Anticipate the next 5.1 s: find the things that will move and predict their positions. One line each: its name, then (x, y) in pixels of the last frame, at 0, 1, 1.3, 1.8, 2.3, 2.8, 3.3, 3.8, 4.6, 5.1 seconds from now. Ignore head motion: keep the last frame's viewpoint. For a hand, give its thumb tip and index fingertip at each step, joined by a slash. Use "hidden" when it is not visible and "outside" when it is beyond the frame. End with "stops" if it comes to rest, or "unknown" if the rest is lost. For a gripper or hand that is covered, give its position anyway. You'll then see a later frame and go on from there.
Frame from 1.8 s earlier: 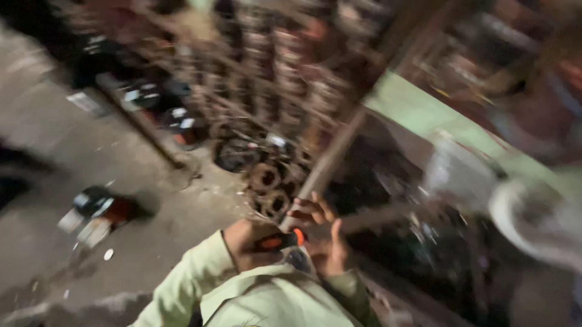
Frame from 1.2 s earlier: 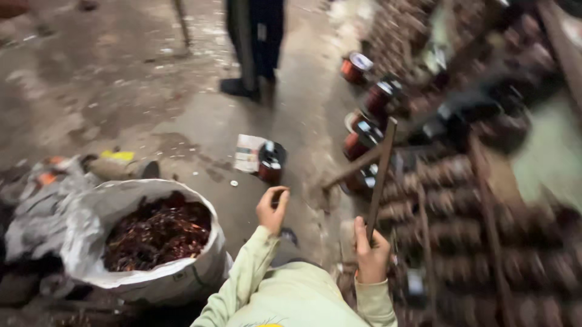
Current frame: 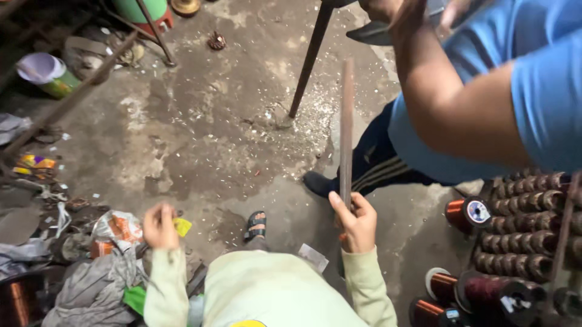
pliers with teal handle: hidden hidden hidden outside outside (0, 23) outside outside outside outside
left hand: (167, 205)/(163, 203) (214, 16)/(241, 15) outside (38, 37)/(57, 33) outside (4, 85)/outside outside outside outside outside
right hand: (335, 197)/(339, 203) (232, 33)/(233, 13) outside (83, 38)/(88, 39) (70, 55)/(86, 60) (67, 68)/(85, 75) (32, 31)/(42, 43) (3, 31)/(9, 37) (12, 93)/(12, 96) (2, 88)/(3, 93)

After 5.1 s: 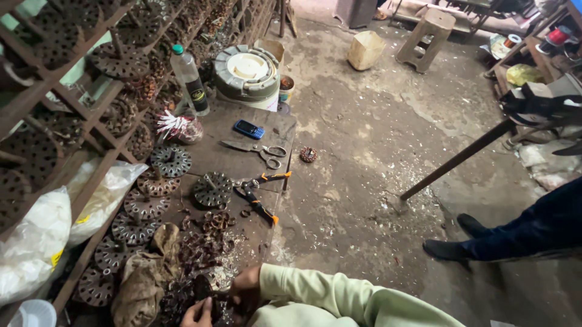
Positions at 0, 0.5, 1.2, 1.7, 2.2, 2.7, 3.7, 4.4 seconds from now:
pliers with teal handle: (224, 293) (221, 298) (221, 276) (226, 283) (235, 278) (245, 262) (229, 264) (209, 284)
small dark motor stator with old windings: (202, 288) (210, 296) (207, 280) (208, 283) (228, 279) (226, 273) stops
left hand: (210, 287)/(207, 286) (233, 298)/(215, 288) (226, 286)/(214, 291) (228, 297)/(201, 266) (238, 289)/(219, 265) (241, 287)/(219, 266) (241, 270)/(223, 274) (244, 266)/(217, 269)
right hand: (235, 302)/(235, 306) (233, 308)/(234, 299) (235, 282)/(242, 278) (255, 297)/(246, 279) (255, 283)/(261, 285) (272, 270)/(270, 269) (265, 242)/(262, 251) (252, 257)/(255, 257)

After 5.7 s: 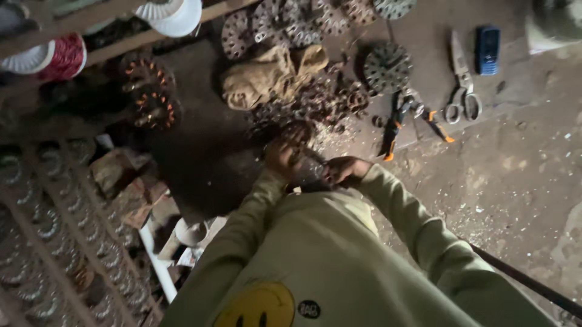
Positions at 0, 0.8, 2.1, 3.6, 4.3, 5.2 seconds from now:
pliers with teal handle: (317, 159) (301, 168) (328, 140) (314, 174) (310, 169) (319, 125)
left hand: (304, 156)/(303, 130) (291, 160)/(294, 135) (296, 147)/(299, 130) (295, 156)/(297, 142) (295, 151)/(294, 137) (308, 145)/(292, 128)
right hand: (336, 179)/(332, 174) (308, 189)/(296, 182) (353, 161)/(343, 147) (329, 178)/(324, 180) (320, 193)/(311, 189) (341, 124)/(341, 130)

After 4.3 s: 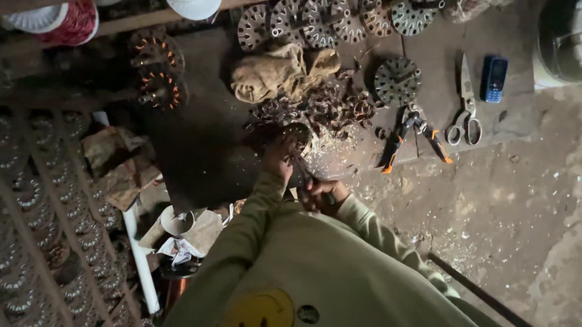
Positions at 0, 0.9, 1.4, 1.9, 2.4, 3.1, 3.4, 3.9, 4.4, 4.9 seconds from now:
pliers with teal handle: (306, 173) (322, 130) (322, 123) (325, 127) (311, 157) (314, 154) (318, 129) (315, 120) (319, 128) (323, 138)
left hand: (294, 153)/(295, 139) (308, 149)/(295, 129) (310, 137)/(293, 125) (308, 142)/(294, 131) (299, 164)/(288, 151) (293, 162)/(280, 143) (303, 145)/(285, 132) (300, 149)/(281, 136) (303, 156)/(286, 144) (298, 158)/(281, 145)
right hand: (314, 198)/(305, 193) (344, 132)/(343, 138) (343, 122)/(342, 122) (347, 130)/(344, 133) (322, 180)/(314, 180) (331, 168)/(328, 167) (344, 130)/(331, 128) (336, 116)/(327, 119) (337, 124)/(334, 126) (348, 140)/(335, 137)

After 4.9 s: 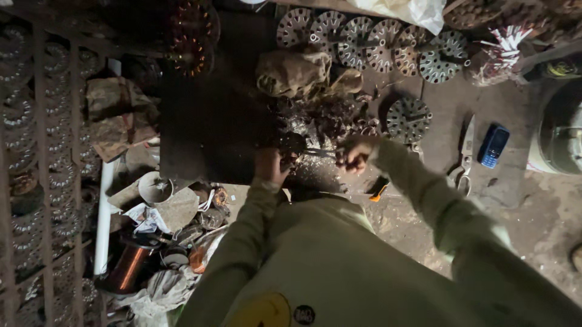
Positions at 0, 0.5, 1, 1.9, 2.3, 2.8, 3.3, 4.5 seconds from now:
pliers with teal handle: (323, 153) (308, 160) (301, 182) (318, 175) (317, 159) (305, 170) (312, 139) (312, 137)
small dark motor stator with old windings: (290, 147) (279, 152) (278, 159) (288, 149) (294, 147) (274, 152) (275, 138) (287, 137)
left hand: (294, 164)/(281, 146) (282, 159)/(274, 150) (277, 166)/(271, 158) (287, 157)/(280, 147) (291, 157)/(286, 150) (275, 159)/(265, 139) (287, 145)/(275, 136) (297, 151)/(291, 145)
right hand: (346, 162)/(335, 155) (334, 164)/(325, 166) (317, 200)/(306, 189) (333, 195)/(324, 189) (330, 175)/(325, 174) (316, 188)/(305, 181) (328, 141)/(324, 142) (331, 140)/(325, 136)

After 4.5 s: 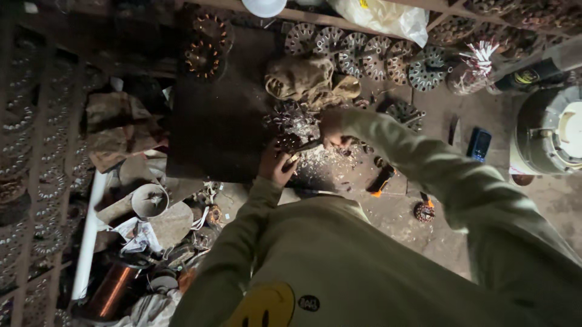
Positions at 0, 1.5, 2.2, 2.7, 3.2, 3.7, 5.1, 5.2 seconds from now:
pliers with teal handle: (312, 144) (306, 146) (310, 156) (298, 143) (308, 153) (306, 155) (295, 166) (289, 171)
small dark motor stator with old windings: (287, 145) (286, 146) (286, 151) (283, 152) (285, 149) (284, 150) (279, 152) (275, 153)
left hand: (297, 160)/(291, 153) (296, 164)/(290, 155) (295, 169)/(287, 164) (292, 168)/(285, 162) (294, 167)/(287, 159) (293, 167)/(286, 161) (273, 175)/(266, 163) (256, 167)/(246, 156)
right hand: (331, 146)/(324, 144) (325, 145)/(326, 143) (328, 159)/(325, 153) (310, 146)/(307, 150) (329, 154)/(319, 156) (320, 149)/(315, 149) (319, 179)/(307, 177) (309, 181)/(299, 172)

